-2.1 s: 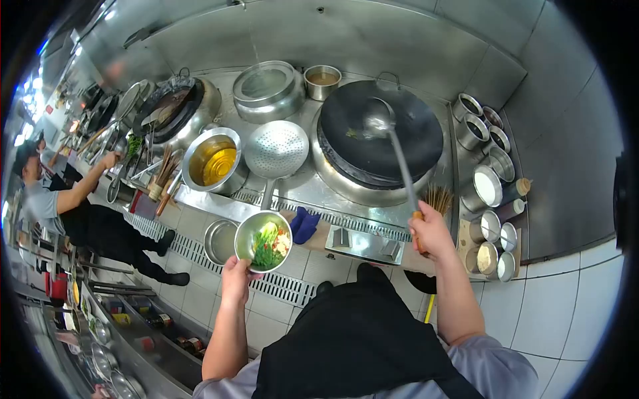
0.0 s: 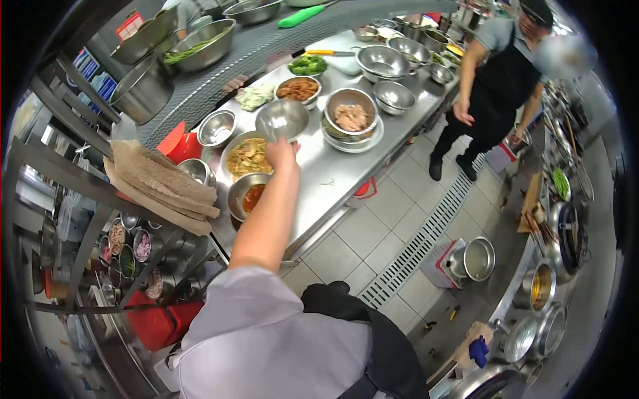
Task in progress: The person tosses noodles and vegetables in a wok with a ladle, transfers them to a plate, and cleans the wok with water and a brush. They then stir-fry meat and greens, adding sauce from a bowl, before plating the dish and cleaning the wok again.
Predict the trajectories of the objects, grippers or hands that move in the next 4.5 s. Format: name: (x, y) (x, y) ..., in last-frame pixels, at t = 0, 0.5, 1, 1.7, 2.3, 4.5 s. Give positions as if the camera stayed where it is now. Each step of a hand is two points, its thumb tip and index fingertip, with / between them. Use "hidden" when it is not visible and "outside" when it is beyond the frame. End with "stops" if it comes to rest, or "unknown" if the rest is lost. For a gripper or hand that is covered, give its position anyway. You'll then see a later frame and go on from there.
medium steel bowl for fried meat: (298, 91) hidden hidden (346, 83) outside (332, 107)

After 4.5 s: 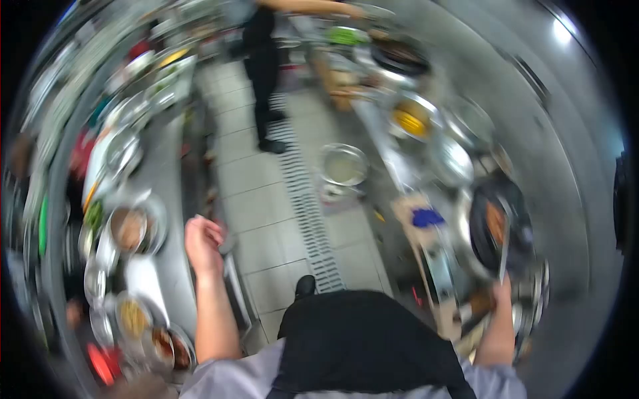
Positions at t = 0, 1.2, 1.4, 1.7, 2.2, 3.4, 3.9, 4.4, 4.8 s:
long steel ladle with wooden handle: (504, 244) (518, 253) (510, 259) (518, 257) (509, 277) (515, 270) (519, 259) (507, 280) (517, 260)
black wok: (502, 221) (502, 221) (502, 221) (502, 221) (504, 225) (501, 233) (496, 230) (502, 233) (496, 234)
blue cloth: (427, 216) (442, 216) (456, 217) (474, 233) (486, 247) (476, 253) (466, 253) (490, 259) (469, 257)
left hand: (200, 225)/(207, 230) (444, 202)/(444, 208) (459, 207)/(463, 217) (479, 220)/(477, 237) (489, 246)/(488, 248) (479, 254)/(478, 255) (472, 251)/(472, 252) (497, 253)/(497, 255) (475, 256)/(473, 255)
right hand: (495, 281)/(501, 270) (504, 293)/(512, 288) (496, 307)/(505, 298) (498, 298)/(507, 292) (497, 333)/(508, 323) (503, 319)/(512, 308) (503, 306)/(514, 296) (507, 331)/(514, 318) (508, 308)/(517, 298)

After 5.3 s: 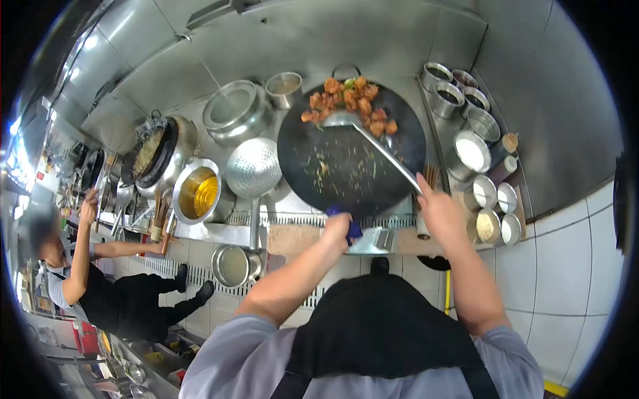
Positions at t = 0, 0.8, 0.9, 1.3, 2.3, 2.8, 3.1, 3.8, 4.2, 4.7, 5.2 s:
long steel ladle with wooden handle: (383, 151) (388, 150) (392, 160) (386, 153) (378, 236) (366, 334) (338, 383) outside outside outside outside
black wok: (351, 148) (345, 141) (345, 140) (347, 137) (345, 199) (326, 369) outside outside outside outside outside
blue cloth: (347, 225) (347, 219) (349, 209) (342, 202) (335, 268) (358, 390) outside outside outside outside outside
left hand: (352, 209)/(352, 206) (351, 206)/(352, 201) (350, 202)/(351, 197) (347, 194)/(348, 194) (337, 259)/(338, 259) (352, 387)/(355, 383) outside outside outside outside outside
right hand: (424, 200)/(423, 178) (432, 198)/(430, 175) (446, 215)/(443, 190) (436, 200)/(433, 179) (421, 255)/(409, 253) (440, 323)/(417, 327) (395, 370)/(379, 371) outside outside outside outside

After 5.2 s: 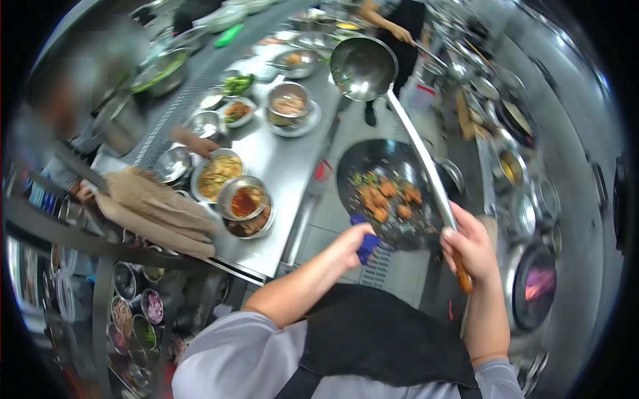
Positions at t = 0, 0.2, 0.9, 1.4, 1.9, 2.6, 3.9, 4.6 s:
long steel ladle with wooden handle: (414, 140) (458, 243) (480, 228) (410, 258) (445, 230) (404, 270) (390, 164) (372, 172)
black wok: (391, 194) (421, 205) (437, 182) (402, 240) (403, 199) (394, 244) (361, 157) (351, 152)
blue cloth: (365, 240) (390, 248) (403, 254) (368, 275) (371, 236) (366, 282) (323, 211) (326, 209)
left hand: (375, 230)/(376, 234) (399, 232)/(400, 237) (413, 247)/(414, 239) (376, 267)/(375, 271) (379, 228)/(378, 233) (374, 271)/(371, 278) (331, 202)/(332, 206) (334, 196)/(337, 202)
right hand: (442, 233)/(437, 204) (456, 310)/(467, 286) (461, 272)/(468, 258) (427, 284)/(420, 281) (462, 263)/(453, 257) (425, 289)/(415, 289) (417, 198)/(403, 195) (270, 28)/(288, 30)

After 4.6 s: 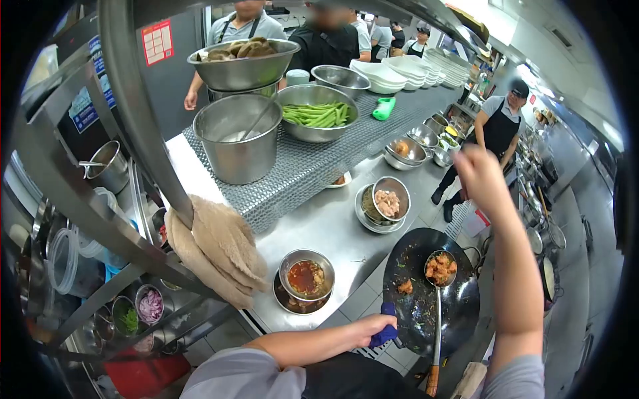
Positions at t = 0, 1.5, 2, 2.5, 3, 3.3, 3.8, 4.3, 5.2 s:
long steel ladle with wooden handle: (438, 317) (449, 292) (358, 234) (398, 237) (458, 384) (414, 394) (389, 313) (365, 258) (433, 374)
black wok: (431, 292) (416, 314) (414, 311) (412, 322) (432, 346) (420, 359) (394, 346) (400, 319) (419, 338)
blue cloth: (384, 328) (371, 346) (364, 344) (364, 351) (378, 375) (384, 374) (351, 373) (353, 351) (377, 362)
left hand: (398, 322)/(397, 327) (382, 341)/(381, 343) (377, 338)/(374, 342) (376, 346)/(373, 350) (390, 373)/(388, 374) (393, 372)/(392, 373) (363, 369)/(363, 371) (363, 348)/(366, 348) (387, 361)/(385, 360)
right hand: (454, 159)/(463, 170) (471, 367)/(458, 362) (372, 285)/(373, 286) (400, 312)/(405, 298) outside outside (402, 374)/(396, 361) (377, 326)/(383, 305) outside

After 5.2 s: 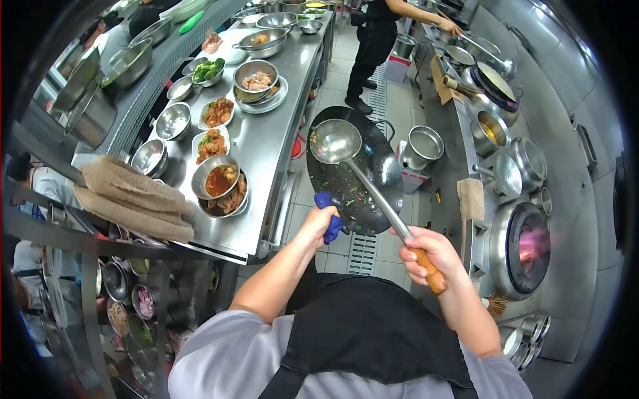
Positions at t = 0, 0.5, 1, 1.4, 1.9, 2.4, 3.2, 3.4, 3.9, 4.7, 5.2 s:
long steel ladle with wooden handle: (371, 190) (382, 187) (399, 190) (287, 124) (220, 106) (229, 116) (512, 256) (556, 254) (573, 209) (558, 173) (554, 172)
black wok: (354, 171) (358, 160) (329, 142) (307, 150) (280, 150) (288, 156) (495, 216) (515, 234) (536, 240) stops
blue cloth: (329, 217) (335, 219) (303, 206) (287, 205) (260, 214) (267, 224) (459, 237) (489, 237) (518, 240) (474, 202) (472, 196)
left hand: (338, 212)/(336, 212) (340, 216)/(338, 209) (309, 202)/(307, 197) (290, 198)/(292, 193) (261, 207)/(262, 202) (268, 214)/(271, 212) (473, 237)/(470, 237) (500, 236)/(496, 237) (525, 240)/(520, 244) (477, 206)/(477, 202) (506, 207)/(508, 201)
right hand: (408, 241)/(396, 235) (412, 225)/(406, 226) (428, 223)/(422, 223) (367, 176)/(342, 171) (268, 133)/(263, 113) (287, 146)/(278, 124) (481, 308)/(480, 311) (519, 298)/(522, 297) (564, 236)/(565, 237) (549, 191)/(548, 193) (556, 186)/(553, 185)

